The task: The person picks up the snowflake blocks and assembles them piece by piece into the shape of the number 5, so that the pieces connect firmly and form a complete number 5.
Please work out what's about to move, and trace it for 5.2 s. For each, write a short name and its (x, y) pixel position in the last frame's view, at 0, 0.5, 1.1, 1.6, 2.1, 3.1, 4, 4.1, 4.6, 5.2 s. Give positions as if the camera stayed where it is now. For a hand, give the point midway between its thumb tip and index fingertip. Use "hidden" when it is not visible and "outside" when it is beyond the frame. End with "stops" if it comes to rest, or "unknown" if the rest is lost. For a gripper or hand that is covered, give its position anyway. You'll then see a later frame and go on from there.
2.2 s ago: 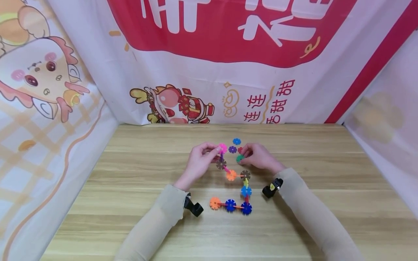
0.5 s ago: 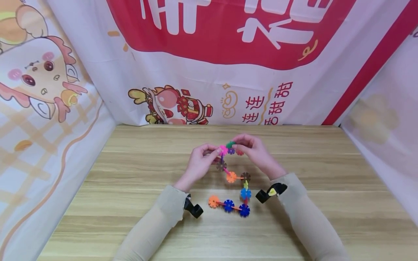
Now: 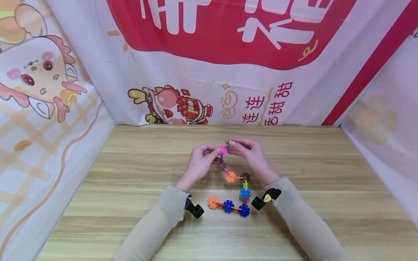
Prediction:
red snowflake block: (240, 152) (240, 152) (240, 152) (240, 152) (239, 152) (241, 147) (236, 140) (235, 140) (235, 140) (231, 142)
right hand: (227, 141) (225, 141) (230, 137) (238, 144) (236, 150) (237, 145) (233, 136) (232, 136) (232, 136) (229, 139)

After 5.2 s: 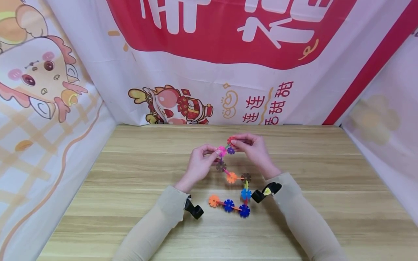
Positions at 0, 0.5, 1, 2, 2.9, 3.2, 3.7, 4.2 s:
green snowflake block: (227, 146) (227, 145) (226, 148) (220, 152) stops
red snowflake block: (231, 141) (229, 139) (227, 141) (223, 145) stops

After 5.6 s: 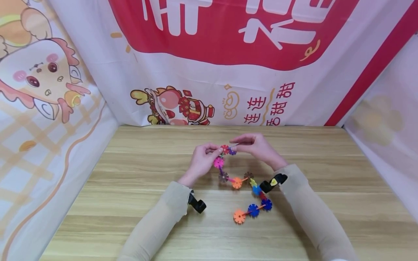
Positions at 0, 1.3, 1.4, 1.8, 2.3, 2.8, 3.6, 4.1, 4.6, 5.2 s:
purple snowflake block: (233, 152) (233, 152) (232, 151) (234, 151) (241, 141) (242, 143) (238, 146) stops
right hand: (229, 144) (229, 149) (228, 150) (230, 150) (237, 139) (239, 140) (236, 144) stops

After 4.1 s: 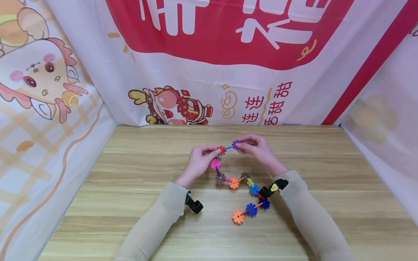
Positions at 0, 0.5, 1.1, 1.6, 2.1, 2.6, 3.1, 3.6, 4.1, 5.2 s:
red snowflake block: (221, 150) (222, 151) (222, 151) (222, 151) (221, 151) (222, 149) (219, 150) (218, 150) (219, 150) (222, 159)

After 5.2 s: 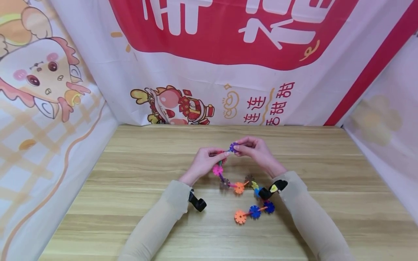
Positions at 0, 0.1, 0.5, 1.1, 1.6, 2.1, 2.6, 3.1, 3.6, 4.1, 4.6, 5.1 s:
multicolored snowflake block chain: (239, 188) (239, 188) (240, 189) (242, 190) (242, 189) (239, 185) (235, 180) (235, 179) (235, 179) (234, 181) (234, 176) (237, 167)
light blue snowflake block: (229, 152) (229, 152) hidden hidden hidden hidden hidden hidden (227, 148) (227, 150) (228, 152) (231, 161)
purple snowflake block: (234, 147) (234, 147) (233, 149) (232, 149) (232, 148) (232, 144) (231, 139) (231, 140) (230, 146) (231, 150) (233, 152) (237, 159)
left hand: (225, 153) (225, 153) (226, 153) (226, 154) (226, 153) (225, 148) (224, 144) (224, 143) (222, 146) (222, 148) (223, 151) (224, 161)
right hand: (232, 146) (232, 146) (231, 147) (230, 148) (230, 145) (245, 149) (253, 180) (255, 202) (252, 205) (250, 201) (245, 185) (239, 154)

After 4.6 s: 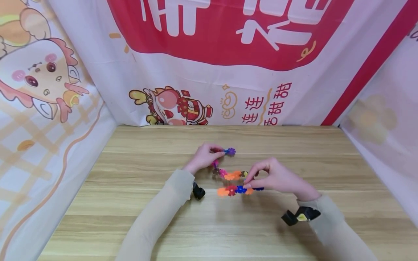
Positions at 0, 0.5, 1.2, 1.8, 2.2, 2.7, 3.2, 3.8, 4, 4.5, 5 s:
multicolored snowflake block chain: (232, 175) (235, 167) (233, 168) (228, 159) (224, 154) (225, 150) (224, 150) (225, 152) (226, 153) (226, 156) (226, 156)
green snowflake block: hidden hidden (223, 180) (222, 173) (222, 172) (223, 170) (224, 167) (226, 167) (231, 175) (228, 183) (228, 183)
red snowflake block: hidden hidden hidden (227, 175) (227, 174) hidden hidden (226, 172) (228, 180) (224, 189) (223, 188)
light blue snowflake block: (227, 152) (230, 161) (235, 177) (234, 176) (233, 176) (230, 177) (226, 177) (225, 178) (225, 186) (219, 192) (216, 189)
purple snowflake block: (231, 152) (235, 159) (242, 173) (241, 176) (239, 178) (236, 181) (228, 185) (222, 184) (219, 188) (213, 193) (209, 189)
left hand: (222, 151) (223, 161) (224, 166) (214, 148) (228, 151) (232, 142) (222, 140) (220, 138) (214, 134) (212, 134) (211, 132)
right hand: (243, 184) (237, 153) (233, 139) (234, 125) (232, 124) (228, 126) (228, 127) (225, 129) (225, 131) (232, 154) (234, 166)

